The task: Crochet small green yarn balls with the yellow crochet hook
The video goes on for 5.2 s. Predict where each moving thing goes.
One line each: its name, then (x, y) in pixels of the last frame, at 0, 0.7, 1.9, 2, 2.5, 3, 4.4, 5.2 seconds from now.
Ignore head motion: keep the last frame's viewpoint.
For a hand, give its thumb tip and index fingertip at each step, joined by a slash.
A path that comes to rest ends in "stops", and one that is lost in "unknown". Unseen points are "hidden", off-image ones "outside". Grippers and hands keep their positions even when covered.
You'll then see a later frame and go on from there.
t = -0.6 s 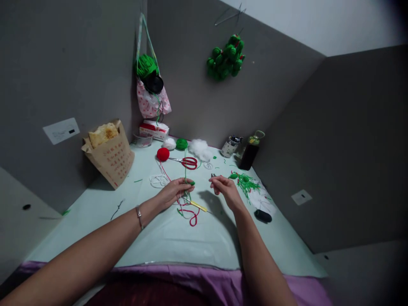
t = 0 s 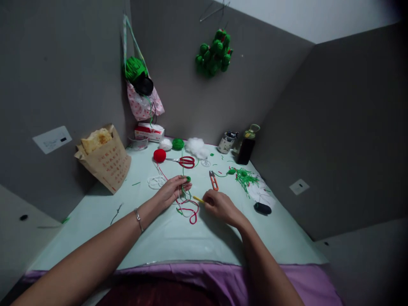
yellow crochet hook: (200, 201) (230, 210) (221, 210) (221, 211) (217, 214) (211, 211) (240, 224) (239, 228)
small green crochet piece: (190, 185) (194, 192) (209, 207) (209, 208) (207, 215) (200, 213) (202, 217) (202, 220)
right hand: (208, 205)/(205, 206) (234, 216)/(227, 206) (210, 208)/(211, 212) (211, 208)/(211, 214) (210, 210)/(208, 217) (202, 209)/(202, 212) (226, 219)/(224, 219) (222, 221)/(219, 220)

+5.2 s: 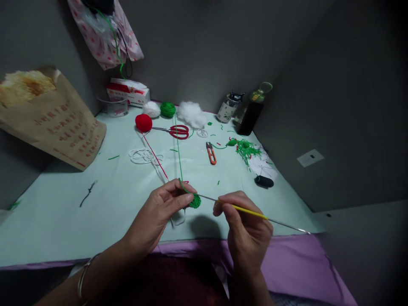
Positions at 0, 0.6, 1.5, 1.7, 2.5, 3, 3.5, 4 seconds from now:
yellow crochet hook: (245, 211) (249, 206) (233, 197) (237, 202) (242, 213) (245, 216) (245, 218) (239, 202)
left hand: (197, 193)/(195, 193) (198, 193)/(198, 189) (198, 193)/(197, 185) (199, 193)/(198, 184) (199, 194)/(196, 186) (199, 195)/(196, 188) (199, 195)/(197, 190) (203, 202)/(202, 195)
right hand: (223, 202)/(218, 202) (231, 198)/(224, 195) (226, 188)/(215, 184) (235, 194)/(221, 191) (220, 203)/(217, 202) (222, 205)/(218, 203) (221, 206)/(217, 205) (223, 195)/(216, 200)

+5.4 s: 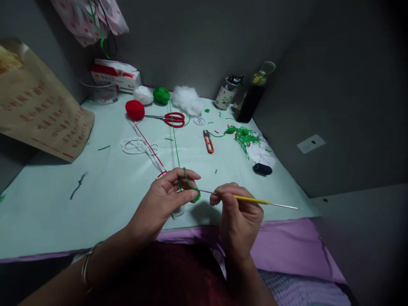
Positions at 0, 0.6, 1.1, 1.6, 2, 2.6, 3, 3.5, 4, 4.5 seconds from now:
yellow crochet hook: (247, 199) (248, 202) (251, 205) (244, 206) (232, 172) (236, 147) (231, 139) (283, 137) (244, 133) (223, 144)
small green crochet piece: (196, 196) (196, 196) (196, 196) (194, 194) (204, 188) (212, 153) (214, 141) (273, 128) (229, 137) (210, 162)
left hand: (201, 191)/(200, 179) (201, 190)/(198, 181) (200, 189)/(198, 183) (199, 188)/(197, 185) (215, 181)/(212, 176) (222, 148)/(211, 127) (179, 133)/(179, 131) (131, 103)/(134, 106) (180, 139)/(182, 131) (205, 163)/(202, 174)
right hand: (221, 190)/(216, 193) (222, 191)/(218, 194) (221, 193)/(217, 198) (215, 196)/(209, 201) (227, 168)/(215, 179) (207, 149)/(204, 147) (217, 135)/(218, 135) (272, 122)/(276, 125) (231, 132)/(231, 130) (210, 158)/(209, 158)

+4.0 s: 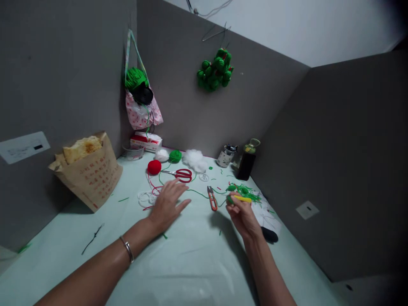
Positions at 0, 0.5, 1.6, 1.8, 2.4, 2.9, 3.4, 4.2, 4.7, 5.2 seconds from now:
yellow crochet hook: (242, 199) (225, 209) (226, 221) (227, 212) (212, 191) (202, 193) (206, 192) (235, 193) (232, 188) (231, 181)
small green crochet piece: (229, 201) (214, 225) (199, 203) (200, 204) (193, 190) (187, 197) (187, 194) (196, 205) (206, 190) (206, 181)
left hand: (189, 199)/(191, 191) (210, 226)/(207, 237) (204, 204)/(202, 184) (205, 206)/(202, 187) (196, 186)/(194, 177) (187, 193)/(188, 190) (189, 194)/(189, 192) (203, 199)/(204, 186) (213, 191)/(204, 172) (210, 177)/(207, 172)
right hand: (231, 197)/(231, 195) (214, 221)/(213, 220) (205, 205)/(203, 205) (203, 205)/(206, 204) (198, 186)/(196, 187) (193, 191)/(189, 194) (194, 188)/(190, 189) (224, 189)/(215, 194) (216, 184)/(212, 183) (217, 177)/(211, 177)

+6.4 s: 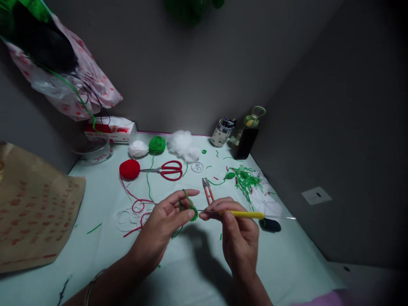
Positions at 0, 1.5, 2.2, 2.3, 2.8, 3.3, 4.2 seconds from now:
yellow crochet hook: (244, 214) (244, 215) (242, 213) (242, 215) (241, 222) (238, 220) (233, 216)
right hand: (226, 209)/(212, 210) (224, 211)/(212, 213) (223, 211)/(212, 214) (222, 212)/(211, 214) (218, 216)/(206, 217) (215, 214)/(205, 214) (212, 209)/(206, 208)

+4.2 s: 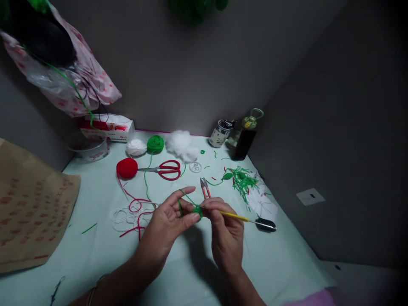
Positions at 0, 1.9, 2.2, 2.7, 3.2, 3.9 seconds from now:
yellow crochet hook: (233, 216) (256, 201) (257, 211) (251, 224) (252, 218) (251, 223)
small green crochet piece: (198, 212) (238, 199) (234, 211) (225, 230) (224, 219) (218, 212)
left hand: (201, 210)/(195, 188) (133, 202)/(138, 189) unknown
right hand: (212, 208)/(205, 208) (242, 196)/(244, 193) (239, 207)/(239, 202) (230, 225)/(229, 216) (226, 213)/(227, 211) (221, 209)/(222, 211)

